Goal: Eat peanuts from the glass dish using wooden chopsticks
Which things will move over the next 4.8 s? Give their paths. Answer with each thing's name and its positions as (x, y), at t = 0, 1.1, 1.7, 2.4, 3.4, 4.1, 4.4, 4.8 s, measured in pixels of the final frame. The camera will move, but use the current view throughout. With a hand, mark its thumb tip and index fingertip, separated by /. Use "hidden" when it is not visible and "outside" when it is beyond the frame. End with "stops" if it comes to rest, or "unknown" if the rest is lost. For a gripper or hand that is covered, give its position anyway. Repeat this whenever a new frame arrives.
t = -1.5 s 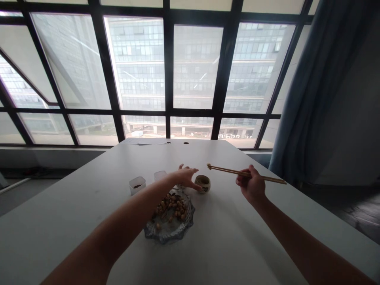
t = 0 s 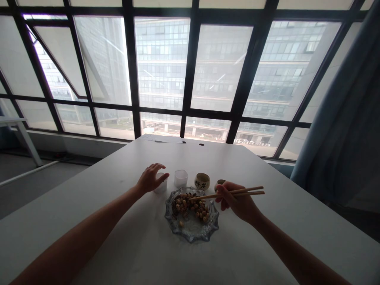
pair of wooden chopsticks: (227, 194) (231, 200) (237, 197) (236, 196) (240, 192) (238, 200) (231, 198) (234, 204)
left hand: (168, 174)/(165, 170) (169, 184)/(165, 173) (169, 185)/(165, 173) (169, 185)/(165, 173) (169, 185)/(165, 174) (169, 185)/(166, 174) (169, 186)/(165, 174) (166, 184)/(167, 172)
right hand: (218, 186)/(219, 198) (215, 197)/(220, 209) (221, 192)/(226, 205) (221, 190)/(225, 204) (229, 182)/(230, 195) (225, 192)/(225, 203) (232, 184)/(229, 197) (234, 190)/(227, 202)

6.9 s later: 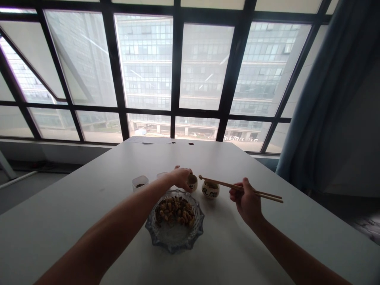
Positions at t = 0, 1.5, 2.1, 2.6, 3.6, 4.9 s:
pair of wooden chopsticks: (241, 188) (223, 200) (216, 208) (218, 213) (217, 210) (227, 215)
left hand: (189, 192)/(193, 177) (148, 183)/(146, 178) (146, 187)/(140, 176) stops
right hand: (244, 175)/(236, 186) (212, 191)/(211, 202) (200, 203)/(205, 214) (198, 208)/(203, 219) (200, 205)/(205, 217) (211, 205)/(210, 214)

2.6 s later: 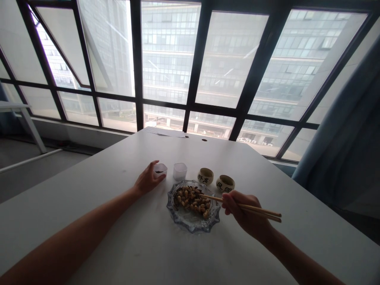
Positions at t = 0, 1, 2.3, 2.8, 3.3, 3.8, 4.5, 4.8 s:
pair of wooden chopsticks: (240, 205) (239, 203) (251, 208) (225, 180) (213, 168) (232, 178) (230, 189) (232, 181)
small dark seed: hidden hidden (200, 185) (179, 175) hidden hidden hidden hidden
left hand: (163, 175)/(159, 162) (164, 175)/(160, 163) (164, 176)/(161, 162) (167, 180)/(165, 164) stops
right hand: (222, 198)/(223, 209) (223, 195)/(225, 208) (235, 197)/(231, 205) (219, 167)/(214, 177) (207, 156)/(207, 172) (219, 169)/(224, 184) (217, 179)/(223, 193) (219, 173)/(222, 186)

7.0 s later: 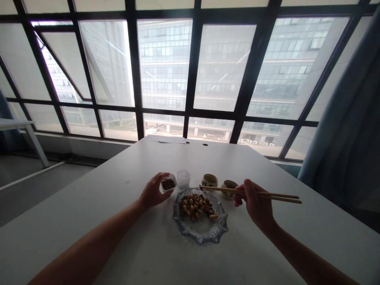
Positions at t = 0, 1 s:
pair of wooden chopsticks: (251, 193) (236, 213)
right hand: (244, 178)/(237, 189) (228, 201)/(229, 214)

